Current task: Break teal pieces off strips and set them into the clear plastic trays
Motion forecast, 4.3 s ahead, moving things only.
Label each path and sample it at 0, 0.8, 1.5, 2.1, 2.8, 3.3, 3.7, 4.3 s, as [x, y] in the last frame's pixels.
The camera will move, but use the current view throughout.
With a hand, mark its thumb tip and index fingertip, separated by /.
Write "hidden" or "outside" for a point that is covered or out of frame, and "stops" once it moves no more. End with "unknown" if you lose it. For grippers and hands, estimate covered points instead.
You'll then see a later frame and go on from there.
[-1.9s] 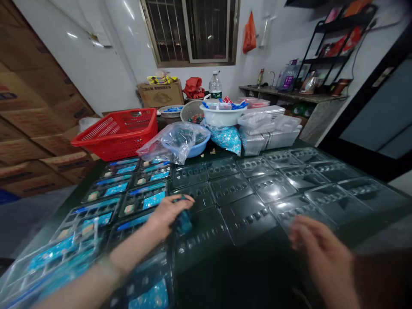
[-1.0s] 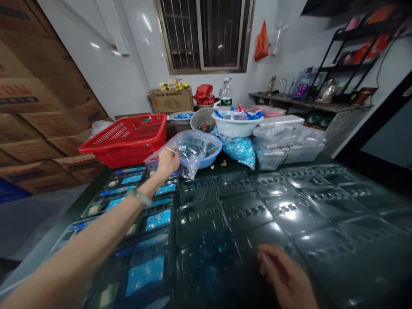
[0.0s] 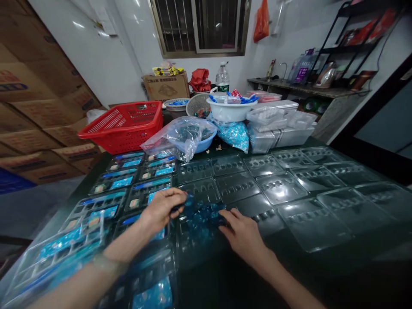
small teal plastic piece: [188, 201] [194, 201] [201, 201] [228, 187] [188, 81] hidden hidden hidden
small teal plastic piece: hidden hidden hidden hidden hidden [185, 202] [193, 225] [191, 220]
right hand: [224, 226]/[218, 215] [234, 198]/[233, 205] [207, 196]/[210, 208] [230, 181]/[228, 191] [189, 99]/[181, 84] [194, 206]/[185, 203] [198, 229]/[197, 230] [195, 223]/[200, 216]

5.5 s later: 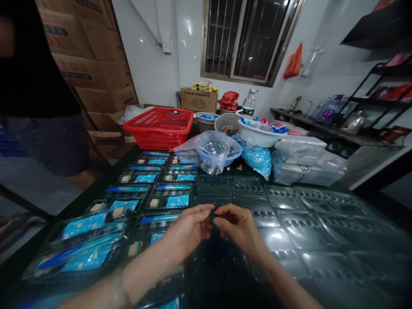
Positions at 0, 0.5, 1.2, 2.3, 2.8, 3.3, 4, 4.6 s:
small teal plastic piece: [212, 216] [202, 180] hidden hidden hidden hidden hidden hidden
small teal plastic piece: hidden hidden hidden [211, 211] [203, 200] [220, 219] [227, 220] [224, 216]
left hand: [212, 211]/[213, 205] [183, 209]/[184, 208] [205, 223]/[212, 218] [208, 209]/[215, 204] [205, 202]/[207, 202] [222, 220]/[223, 218] [225, 221]/[227, 219] [228, 218]/[227, 216]
right hand: [218, 218]/[216, 216] [202, 179]/[202, 178] [215, 201]/[211, 197] [211, 218]/[209, 209] [221, 225]/[214, 215] [222, 224]/[219, 230] [232, 223]/[229, 229] [229, 219]/[226, 215]

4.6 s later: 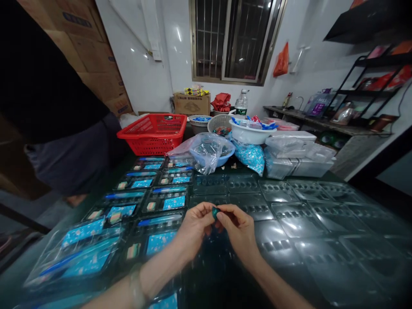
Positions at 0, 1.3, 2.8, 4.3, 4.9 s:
small teal plastic piece: [215, 212] [202, 180] hidden hidden hidden
small teal plastic piece: hidden hidden [204, 217] [214, 218] [212, 212]
left hand: [219, 214]/[217, 212] [198, 217]/[200, 214] [203, 220]/[205, 213] [217, 223]/[217, 221] [209, 209]/[208, 217]
right hand: [219, 215]/[217, 211] [200, 182]/[203, 180] [205, 225]/[202, 223] [220, 220]/[219, 224] [217, 220]/[215, 214]

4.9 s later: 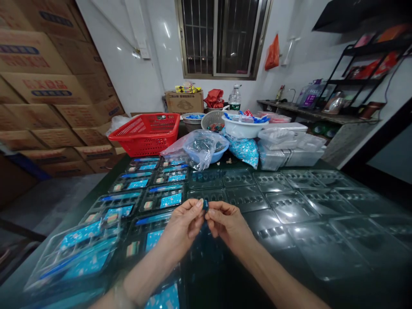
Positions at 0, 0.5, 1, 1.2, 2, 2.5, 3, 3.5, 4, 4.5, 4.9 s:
small teal plastic piece: [205, 205] [202, 213] [203, 212] [205, 218] [201, 209] [203, 212] [205, 173] [204, 175] [203, 175] hidden hidden
left hand: [202, 203]/[202, 210] [202, 203]/[201, 215] [201, 206]/[201, 216] [204, 210]/[204, 212] [200, 209]/[198, 219] [204, 204]/[204, 202] [189, 199]/[190, 199] [198, 176]/[197, 175] [201, 176]/[201, 172] [193, 195]/[198, 192] [200, 215]/[206, 210]
right hand: [210, 212]/[208, 207] [204, 217]/[205, 222] [209, 219]/[207, 229] [209, 220]/[208, 227] [211, 221]/[203, 204] [207, 216]/[202, 211] [205, 173]/[206, 172] [206, 176]/[206, 173] [205, 175]/[205, 173] [209, 182]/[205, 179] [215, 212]/[212, 214]

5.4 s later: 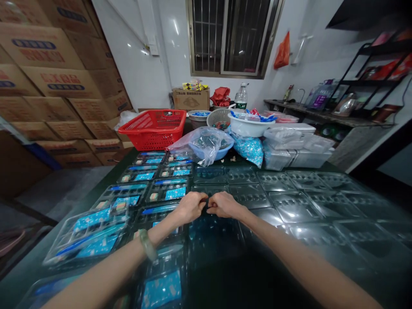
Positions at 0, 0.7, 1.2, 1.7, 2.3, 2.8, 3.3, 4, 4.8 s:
small teal plastic piece: [208, 202] [209, 193] [209, 199] [212, 203] [217, 206] [219, 206] [217, 208] [220, 207] [217, 205]
left hand: [206, 204]/[211, 204] [207, 193]/[210, 193] [209, 201]/[209, 198] [211, 204]/[213, 202] [215, 207]/[215, 206] [218, 208]/[217, 205] [217, 210]/[216, 211] [218, 204]/[215, 209] [216, 202]/[214, 202]
right hand: [209, 211]/[212, 211] [210, 198]/[211, 196] [208, 207]/[211, 199] [216, 204]/[213, 204] [220, 208]/[221, 209] [222, 208]/[223, 205] [220, 211]/[225, 208] [225, 211]/[221, 210] [220, 210]/[216, 205]

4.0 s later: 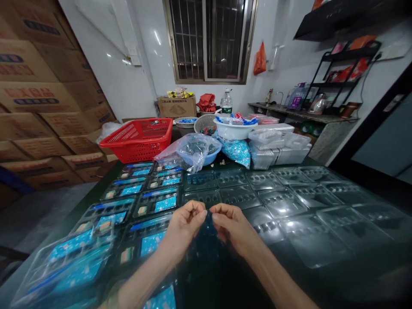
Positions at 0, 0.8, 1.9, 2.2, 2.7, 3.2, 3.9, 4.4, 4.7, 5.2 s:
small teal plastic piece: [209, 214] [207, 212] [205, 176] hidden hidden hidden hidden hidden hidden hidden
small teal plastic piece: hidden hidden hidden hidden hidden [211, 209] [209, 206] [205, 202] [206, 194] [214, 173]
left hand: [207, 211]/[204, 216] [206, 209]/[204, 209] [183, 200]/[184, 200] [187, 213]/[190, 212] [208, 217]/[214, 213] [210, 205]/[212, 202] [207, 199]/[206, 214] [204, 200]/[203, 208] [206, 197]/[208, 201] [198, 189]/[200, 193]
right hand: [214, 216]/[211, 217] [209, 217]/[205, 212] [203, 177]/[206, 176] [206, 179]/[205, 174] [224, 208]/[219, 208] [213, 214]/[210, 208] [211, 214]/[207, 208] [208, 205]/[208, 204] [209, 196]/[209, 194] [213, 174]/[213, 174]

